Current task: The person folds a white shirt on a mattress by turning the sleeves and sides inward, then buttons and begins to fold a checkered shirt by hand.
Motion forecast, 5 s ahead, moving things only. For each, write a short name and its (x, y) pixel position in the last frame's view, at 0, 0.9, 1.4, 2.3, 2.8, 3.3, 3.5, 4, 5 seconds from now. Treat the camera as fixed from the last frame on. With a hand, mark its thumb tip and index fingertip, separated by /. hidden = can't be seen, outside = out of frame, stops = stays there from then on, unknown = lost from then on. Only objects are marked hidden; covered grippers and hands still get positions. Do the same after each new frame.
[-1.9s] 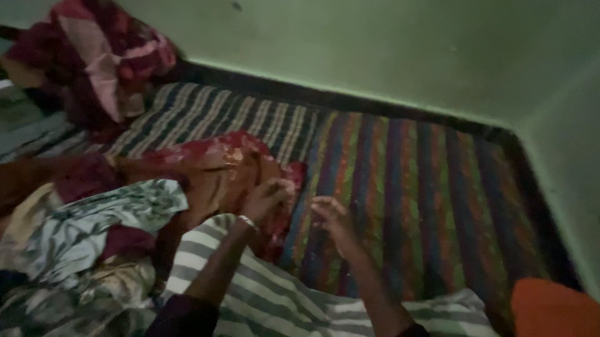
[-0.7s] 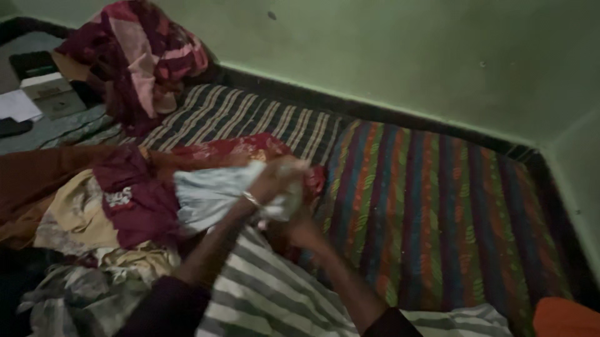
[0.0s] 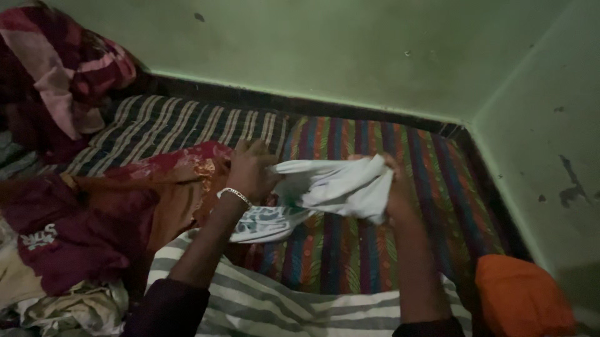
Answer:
white T-shirt with green print: (307, 195) (322, 213) (303, 243) (338, 261) (341, 201) (341, 204) (341, 206) (341, 214) (341, 220)
left hand: (281, 177)/(275, 165) (274, 158)/(272, 153) (275, 185)/(268, 181) (241, 181)/(252, 183) (283, 173)/(270, 158) (302, 238)/(279, 228) (296, 233)/(287, 228) (288, 262)/(274, 253) (270, 274)/(267, 261)
right hand: (376, 161)/(365, 161) (432, 189)/(426, 183) (354, 239)/(356, 232) (449, 253)/(431, 238) (393, 192)/(407, 179) (359, 263)/(370, 271) (375, 255)/(376, 255) (370, 274)/(375, 264) (406, 278)/(404, 260)

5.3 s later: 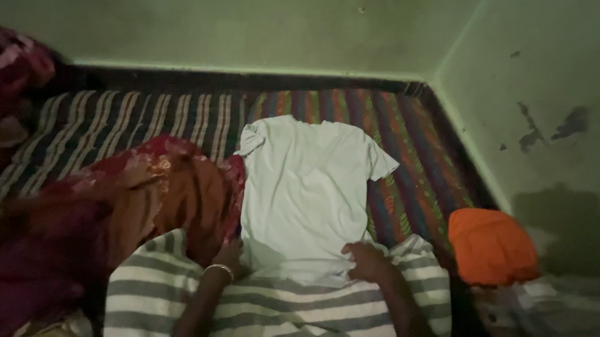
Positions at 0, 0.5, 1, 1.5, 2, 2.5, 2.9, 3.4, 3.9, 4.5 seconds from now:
white T-shirt with green print: (306, 198) (308, 193) (308, 191) (308, 160) (308, 165) (311, 190) (312, 190) (313, 192) (306, 205) (306, 185)
left hand: (251, 268)/(241, 240) (248, 233)/(251, 237) (228, 245)/(229, 239) (240, 147)/(245, 141) (224, 188)/(232, 178) (230, 250)/(232, 242) (239, 247)/(226, 249) (256, 183)/(251, 184) (248, 144)/(248, 128) (249, 123)/(238, 114)
right hand: (350, 278)/(344, 251) (367, 263)/(366, 248) (377, 255)/(376, 243) (385, 149)/(393, 133) (387, 195)/(379, 187) (388, 257)/(383, 251) (373, 234)/(387, 222) (353, 208)/(356, 207) (343, 151)/(354, 131) (338, 120)/(347, 105)

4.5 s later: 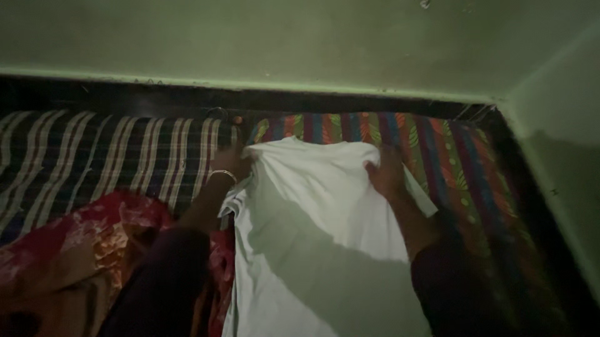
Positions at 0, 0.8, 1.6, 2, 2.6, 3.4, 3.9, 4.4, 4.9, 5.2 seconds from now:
white T-shirt with green print: (321, 239) (320, 217) (327, 229) (327, 231) (335, 232) (347, 235) (347, 238) (346, 231) stops
left hand: (252, 160)/(240, 146) (253, 123)/(257, 135) (267, 295)/(236, 254) (261, 316)/(246, 301) (304, 328)/(307, 313) (295, 320)/(298, 305) (313, 294)/(318, 279) (340, 233)/(337, 204) (342, 216)/(342, 200) (372, 194)/(371, 181)
right hand: (366, 162)/(379, 143) (271, 148)/(274, 150) (304, 135)/(308, 129) (312, 138)/(315, 128) (328, 124)/(328, 119) (303, 217)/(295, 180) (348, 215)/(349, 209) (416, 188)/(411, 202) (440, 164)/(434, 166) (427, 171)/(418, 155)

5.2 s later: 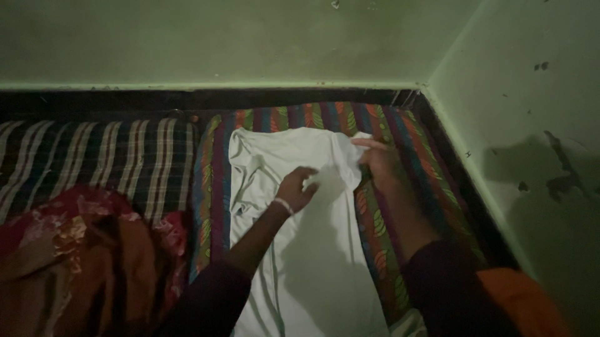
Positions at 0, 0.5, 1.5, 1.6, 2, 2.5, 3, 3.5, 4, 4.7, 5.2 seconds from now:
white T-shirt with green print: (300, 225) (305, 225) (278, 238) (277, 238) (277, 236) (274, 237) (269, 239) (272, 245) (279, 249) (279, 270) (278, 257)
left hand: (316, 186)/(314, 174) (337, 165)/(326, 147) (266, 123)/(261, 120) (262, 122)/(258, 117) (248, 117)/(246, 114) (266, 142)/(254, 128) (290, 221)/(297, 195) (241, 270)/(237, 258) outside/(226, 312) outside outside
right hand: (363, 159)/(354, 145) (341, 161)/(351, 131) (302, 306)/(307, 273) (290, 316)/(295, 282) outside/(272, 308) (271, 335)/(272, 306) (290, 311)/(288, 286) (298, 319)/(296, 310) (324, 331)/(336, 324) outside outside

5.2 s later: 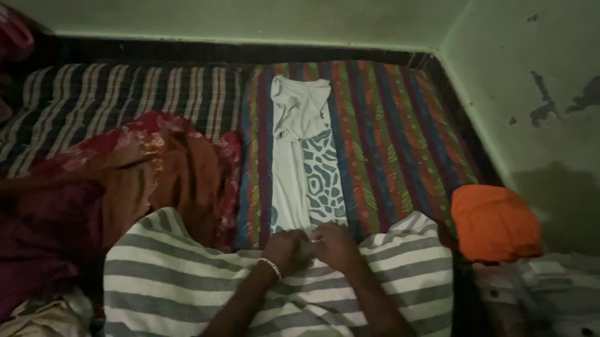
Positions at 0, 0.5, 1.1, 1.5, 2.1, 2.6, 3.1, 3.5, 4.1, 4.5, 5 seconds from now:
white T-shirt with green print: (306, 159) (305, 159) (304, 159) (305, 158) (303, 160) (300, 183) (300, 177) stops
left hand: (310, 261)/(306, 245) (305, 246)/(300, 242) (291, 242)/(278, 213) (295, 245)/(296, 224) (288, 236)/(289, 226) (275, 269)/(280, 260) (275, 211)/(280, 203) (275, 205)/(275, 189) (306, 243)/(314, 223) (306, 248)/(317, 229) (304, 247)/(318, 228)
right hand: (316, 245)/(316, 237) (322, 231)/(315, 221) (312, 250)/(305, 234) (308, 248)/(310, 227) (320, 237)/(319, 219) (312, 266)/(307, 263) (304, 205)/(302, 202) (306, 191)/(305, 186) (328, 209)/(330, 203) (337, 201)/(328, 187) (321, 199)/(323, 199)

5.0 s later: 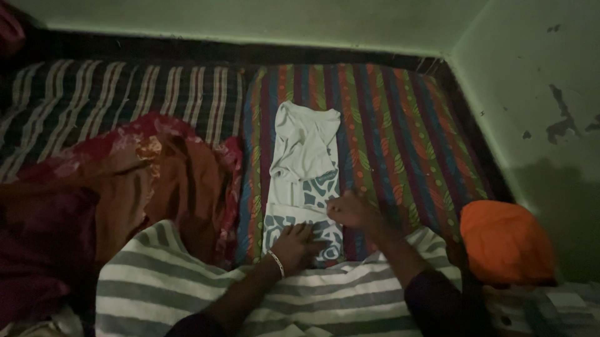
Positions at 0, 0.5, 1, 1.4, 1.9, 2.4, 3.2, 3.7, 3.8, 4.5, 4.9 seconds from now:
white T-shirt with green print: (305, 186) (306, 185) (306, 183) (308, 184) (308, 183) (309, 181) (308, 172) (309, 178) (307, 180) (305, 223) (302, 229)
left hand: (312, 264)/(327, 245) (311, 265)/(326, 247) (282, 221)/(265, 207) (279, 219)/(270, 204) (283, 211)/(276, 201) (287, 212)/(286, 197) (284, 199)/(278, 179) (285, 225)/(267, 195) (282, 228)/(268, 194) (269, 305)/(274, 279) (264, 285)/(270, 267)
right hand: (330, 213)/(332, 213) (332, 204)/(335, 192) (331, 233)/(348, 216) (334, 246)/(346, 221) (335, 216)/(340, 207) (332, 218)/(332, 202) (337, 201)/(348, 180) (338, 233)/(348, 220) (341, 236)/(348, 221) (341, 296)/(335, 285) (337, 296)/(328, 285)

